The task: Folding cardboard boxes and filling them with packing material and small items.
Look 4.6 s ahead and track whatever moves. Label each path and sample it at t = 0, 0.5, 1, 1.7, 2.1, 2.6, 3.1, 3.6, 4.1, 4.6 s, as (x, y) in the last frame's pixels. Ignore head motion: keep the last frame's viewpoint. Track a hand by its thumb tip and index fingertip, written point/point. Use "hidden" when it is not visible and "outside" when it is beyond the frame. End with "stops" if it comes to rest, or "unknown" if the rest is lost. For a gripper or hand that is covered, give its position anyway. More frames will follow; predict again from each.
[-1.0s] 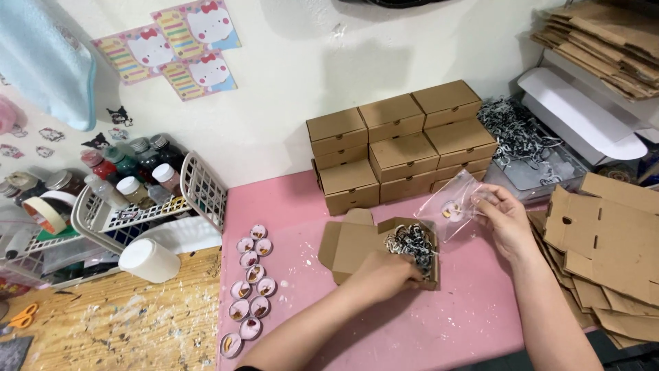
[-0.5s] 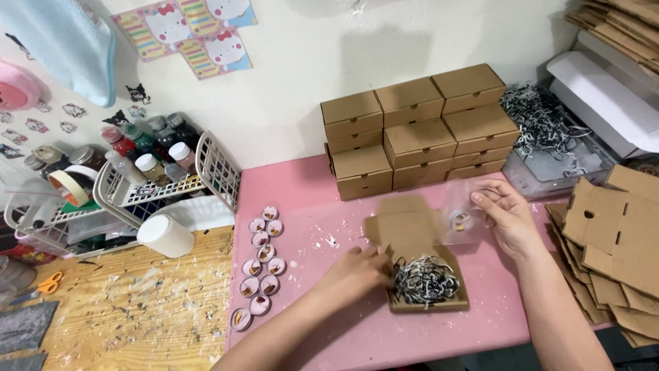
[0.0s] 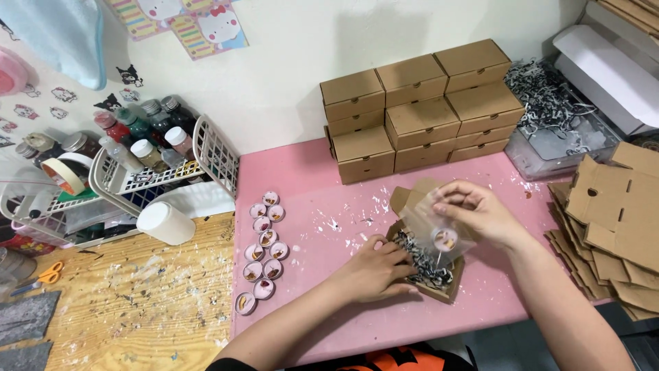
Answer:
small brown cardboard box with paper filler: (428, 256) (426, 254) (426, 251) (421, 240) (408, 223) (398, 211) (389, 202) (387, 207) (386, 205) (389, 200)
clear plastic bag with pink tealight: (438, 229) (425, 263) (421, 266) (419, 252) (408, 236) (392, 215) (387, 204) (385, 208) (385, 206) (387, 202)
left hand: (412, 295)/(412, 275) (400, 293)/(391, 218) (407, 293)/(388, 218) (411, 284)/(394, 223) (405, 270)/(379, 212) (390, 239)/(348, 194) (379, 227)/(353, 193) (380, 230)/(352, 198) (377, 228)/(353, 194) (375, 228)/(353, 190)
right hand: (442, 208)/(437, 195) (408, 244)/(400, 234) (414, 254)/(412, 244) (460, 234)/(451, 233) (443, 216)/(432, 213) (425, 199)/(430, 186) (413, 215)/(416, 189) (408, 226)/(419, 183) (403, 223)/(422, 180) (409, 220)/(423, 184)

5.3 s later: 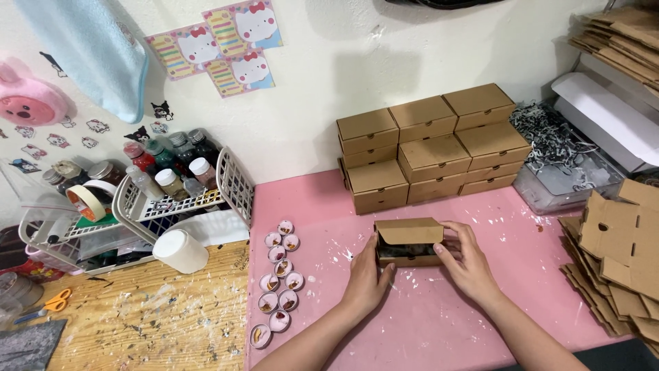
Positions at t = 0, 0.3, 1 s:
right hand: (436, 247)/(442, 222) (435, 248)/(441, 224) (423, 264)/(423, 244)

